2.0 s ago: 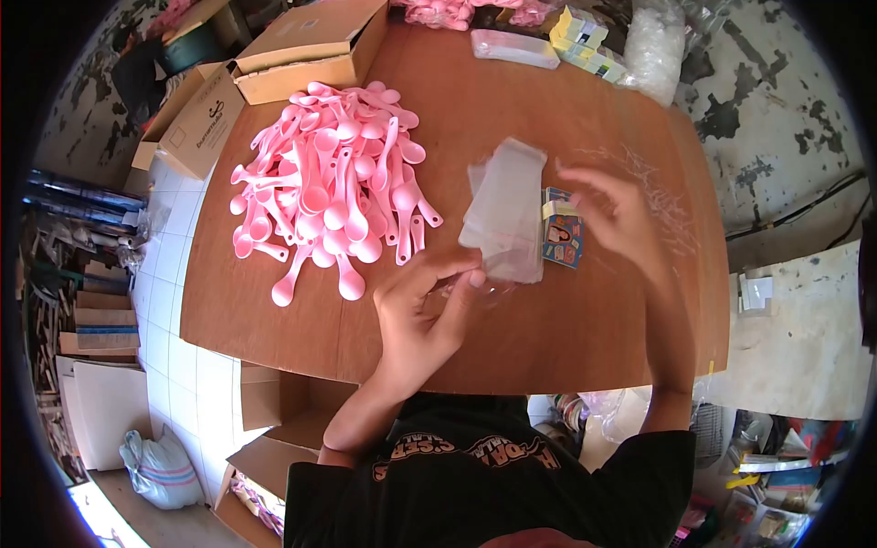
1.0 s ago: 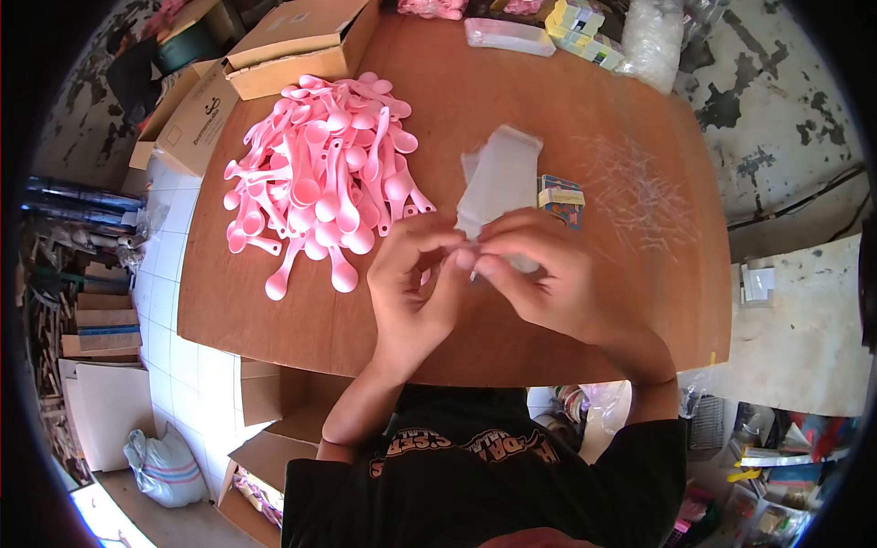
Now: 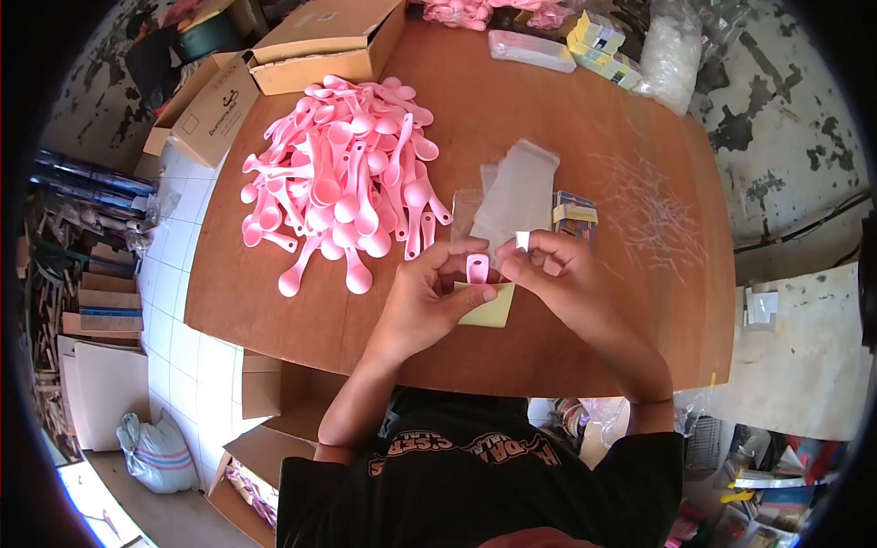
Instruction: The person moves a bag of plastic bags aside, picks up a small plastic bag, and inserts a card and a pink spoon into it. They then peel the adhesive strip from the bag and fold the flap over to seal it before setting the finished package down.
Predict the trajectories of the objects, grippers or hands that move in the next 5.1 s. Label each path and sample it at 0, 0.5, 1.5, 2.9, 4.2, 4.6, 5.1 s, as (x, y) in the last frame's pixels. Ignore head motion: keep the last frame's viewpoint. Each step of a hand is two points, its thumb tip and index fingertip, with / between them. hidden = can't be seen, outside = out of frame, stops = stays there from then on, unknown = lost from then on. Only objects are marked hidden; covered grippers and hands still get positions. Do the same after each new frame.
clear bag packed with pink spoon and card: (484, 288) (483, 308) (479, 301) hidden hidden hidden hidden
small clear plastic bag: hidden hidden hidden (516, 232) (526, 236) (508, 294) (467, 273)
left hand: (490, 289)/(484, 247) (456, 266)/(470, 253) (457, 294)/(454, 239) (352, 415)/(375, 382) (506, 256)/(509, 237) (518, 283)/(524, 267) (470, 276)/(474, 243)
right hand: (505, 269)/(497, 246) (513, 269)/(504, 259) (496, 293)/(502, 264) (531, 227)/(534, 230) (587, 229)/(586, 218) (537, 313)/(536, 301) (578, 269)/(577, 249)

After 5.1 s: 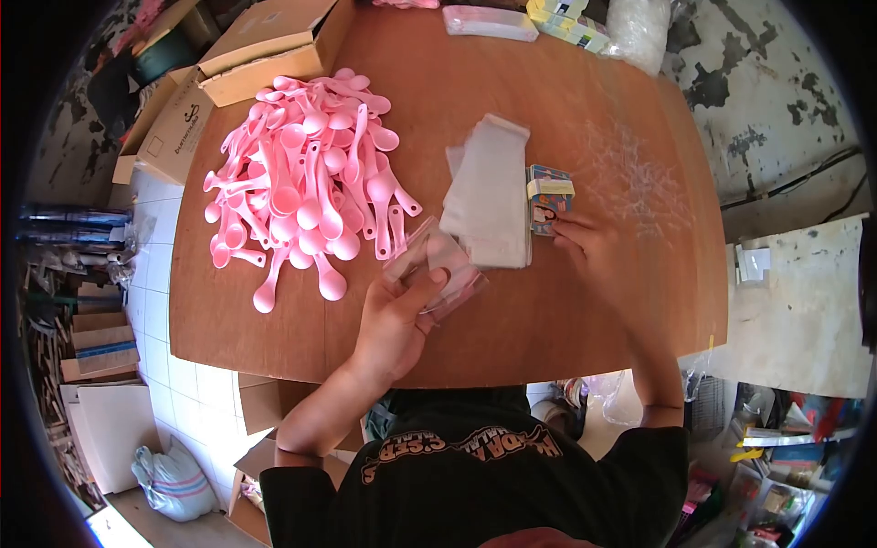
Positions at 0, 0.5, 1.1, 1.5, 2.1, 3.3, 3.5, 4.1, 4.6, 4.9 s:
small clear plastic bag: (438, 270) (417, 269) (427, 255) (436, 252) (452, 262) (432, 286) (427, 289) (361, 300) (345, 297) (362, 289)
blue printed card with yellow back: (551, 201) (547, 210) (500, 265) (482, 267) (454, 265) (432, 287) (424, 286) (331, 278) (312, 282) (334, 272)
pink plastic spoon: (397, 190) (397, 190) (397, 190) (397, 190) (397, 190) (397, 190) (397, 190) (397, 190) (392, 183) (425, 170)
left hand: (441, 273)/(443, 236) (417, 265)/(422, 233) (428, 246)/(431, 223) (433, 241)/(436, 213) (460, 265)/(470, 243) (426, 274)/(423, 240) (437, 284)/(436, 248) (337, 280)/(354, 254) (317, 277)/(333, 255) (328, 257)/(346, 241)
right hand: (560, 248)/(556, 226) (570, 243)/(569, 228) (523, 294)/(528, 275) (509, 299)/(511, 279) (491, 301)/(507, 253) (457, 303)/(453, 298) (457, 305)/(453, 301) (447, 343)/(445, 333) (413, 213)/(410, 199) (460, 180)/(453, 168)

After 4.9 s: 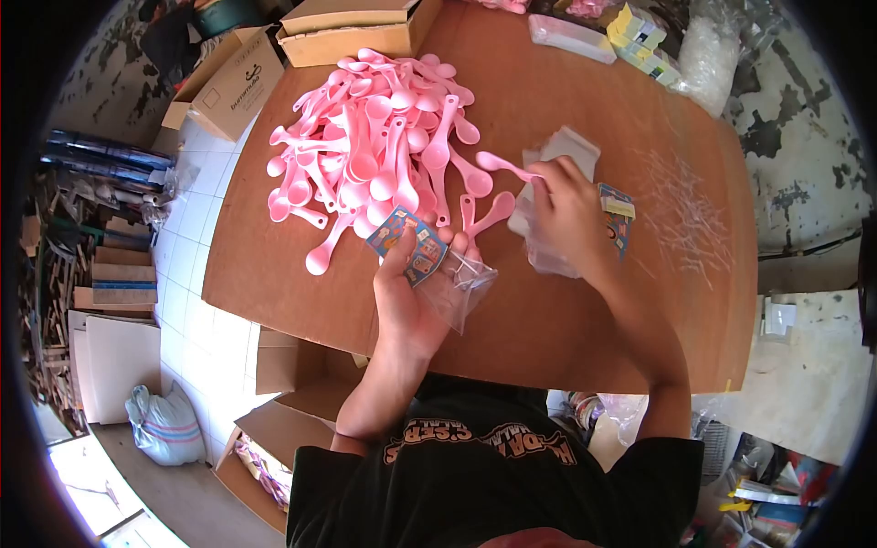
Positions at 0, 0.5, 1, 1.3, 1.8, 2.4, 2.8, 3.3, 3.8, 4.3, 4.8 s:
small clear plastic bag: (434, 267) (460, 259) (482, 254) (458, 244) (465, 247) (522, 267) (599, 195) (553, 291) (569, 291) (540, 261) (571, 286)
blue printed card with yellow back: (407, 245) (424, 229) (450, 218) (420, 213) (434, 222) (489, 240) (582, 180) (541, 328) (532, 317) (524, 308) hidden
pink plastic spoon: (508, 167) (551, 311) (525, 290) (517, 288) (552, 310) (543, 271) (600, 194) (546, 308) (552, 315) (528, 287) (560, 311)
left hand: (407, 229)/(428, 218) (415, 209)/(442, 206) (448, 197)/(488, 187) (431, 195)/(463, 188) (410, 188)/(443, 196) (496, 218)/(524, 223) (494, 232)/(470, 186) (537, 272)/(552, 252) (542, 287)/(558, 259) (512, 248)/(520, 222) (547, 283)/(559, 250)
right hand: (541, 183)/(538, 170) (592, 341)/(588, 337) (568, 333)/(554, 322) (567, 329)/(558, 320) (596, 354)/(598, 355) (573, 305)/(578, 300) (643, 240)/(642, 224) (582, 264)/(583, 249) (585, 267)/(589, 259) (632, 152)/(627, 148) (587, 254)/(593, 248)

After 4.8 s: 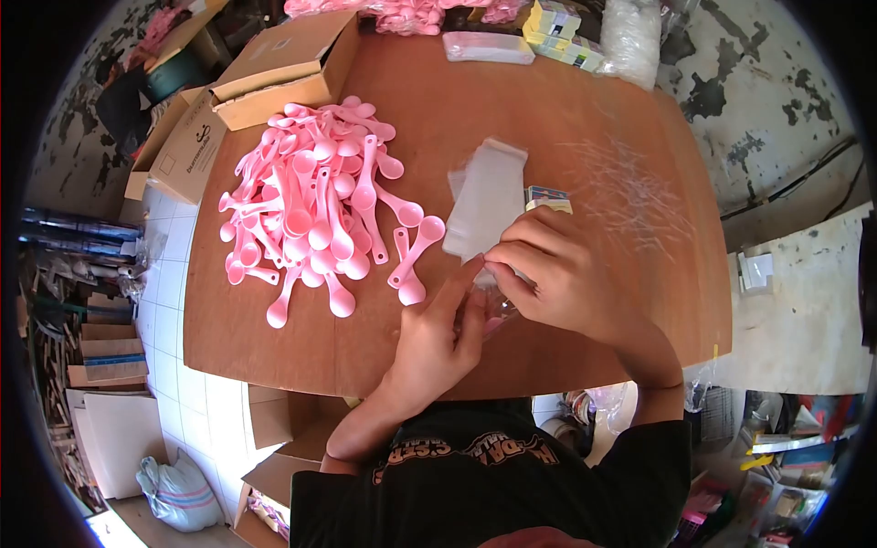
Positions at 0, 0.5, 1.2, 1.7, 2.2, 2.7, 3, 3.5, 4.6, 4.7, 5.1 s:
small clear plastic bag: (493, 299) (476, 280) (476, 293) (444, 307) (448, 315) (440, 327) hidden hidden hidden hidden hidden
blue printed card with yellow back: hidden hidden (476, 312) (445, 327) (447, 325) (441, 340) hidden hidden hidden hidden hidden
pink plastic spoon: (492, 323) (487, 301) (487, 294) (453, 292) (455, 292) (453, 301) hidden hidden hidden hidden hidden
small clear plastic bag: hidden hidden hidden hidden hidden hidden hidden (486, 240) (440, 293) (432, 290) (409, 280)
blue printed card with yellow back: (548, 201) (548, 201) (548, 201) (548, 201) (548, 201) (548, 201) (548, 201) (548, 201) (548, 201) (536, 221) (505, 283)
left hand: (472, 300)/(478, 266) (456, 282)/(454, 241) (449, 278)/(464, 268) (421, 284)/(424, 274) (415, 299)/(431, 285) (434, 323)/(432, 295) (346, 445)/(352, 437) (366, 459)/(380, 443) (431, 281)/(427, 243) (421, 275)/(409, 235) (410, 271)/(382, 233)
right hand: (501, 265)/(504, 258) (663, 152)/(664, 154) (582, 224)/(571, 203) (467, 277)/(458, 268) (482, 287)/(470, 288) (466, 319)/(465, 297) (490, 284)/(488, 271) (480, 234)/(486, 226) (548, 259)/(544, 246) (560, 253)/(556, 240) (562, 302)/(548, 294)

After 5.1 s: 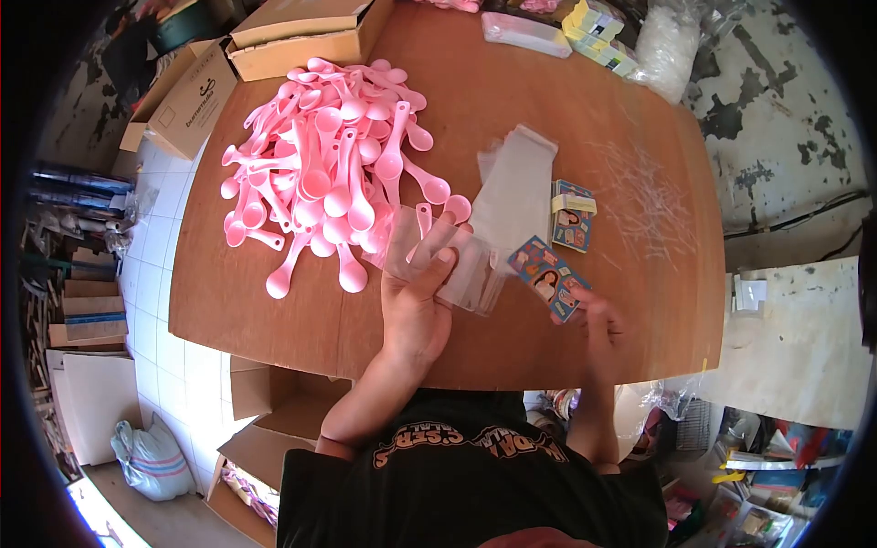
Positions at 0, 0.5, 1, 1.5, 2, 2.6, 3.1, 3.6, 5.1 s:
small clear plastic bag: (441, 262) (428, 257) (437, 258) (456, 263) (478, 281) (472, 284) (488, 285) (478, 300) (388, 288)
blue printed card with yellow back: (550, 278) (505, 283) (523, 284) (507, 297) (507, 292) (491, 288) (490, 276) (464, 290) (349, 265)
pink plastic spoon: (448, 219) (448, 219) (448, 219) (448, 219) (448, 219) (448, 219) (448, 219) (448, 219) (486, 291)
left hand: (446, 252)/(413, 207) (441, 252)/(400, 209) (451, 258)/(400, 204) (471, 266)/(419, 207) (504, 296)/(460, 222) (474, 267)/(477, 242) (501, 296)/(504, 263) (467, 283)/(471, 247) (321, 238)/(357, 229)
right hand: (588, 301)/(574, 292) (526, 325)/(530, 312) (535, 323)/(542, 312) (518, 334)/(523, 324) (520, 315)/(536, 279) (510, 328)/(512, 305) (508, 303)/(518, 279) (496, 316)/(488, 309) (509, 299)/(503, 298)

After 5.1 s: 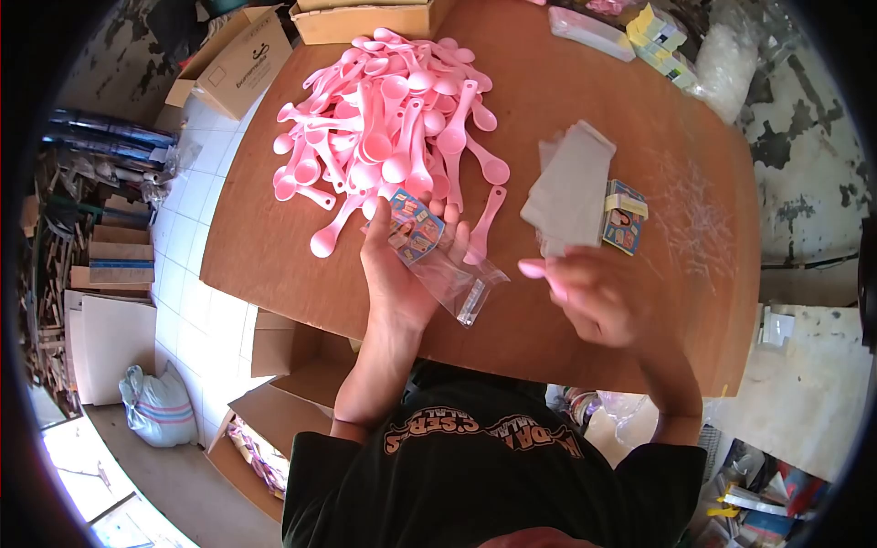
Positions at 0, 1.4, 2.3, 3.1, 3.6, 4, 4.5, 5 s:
small clear plastic bag: (441, 259) (570, 261) (597, 315) (545, 261) (564, 261) (533, 247) (520, 271) (517, 287)
blue printed card with yellow back: (410, 227) hidden hidden hidden hidden (526, 278) (516, 299) (510, 301)
pink plastic spoon: (544, 273) (578, 264) (589, 337) (557, 282) (584, 275) (550, 259) (538, 266) (533, 265)
left hand: (379, 200)/(418, 195) (560, 295)/(551, 228) (565, 314)/(582, 285) (532, 264)/(536, 224) (552, 279)/(540, 207) (546, 283)/(542, 229) (499, 244)/(499, 230) (484, 252)/(499, 243)
right hand: (563, 285)/(561, 281) (599, 272)/(590, 261) (616, 284)/(621, 276) (674, 153)/(671, 134) (594, 272)/(593, 252) (581, 256)/(572, 217) (545, 257)/(536, 249) (551, 259)/(541, 255)

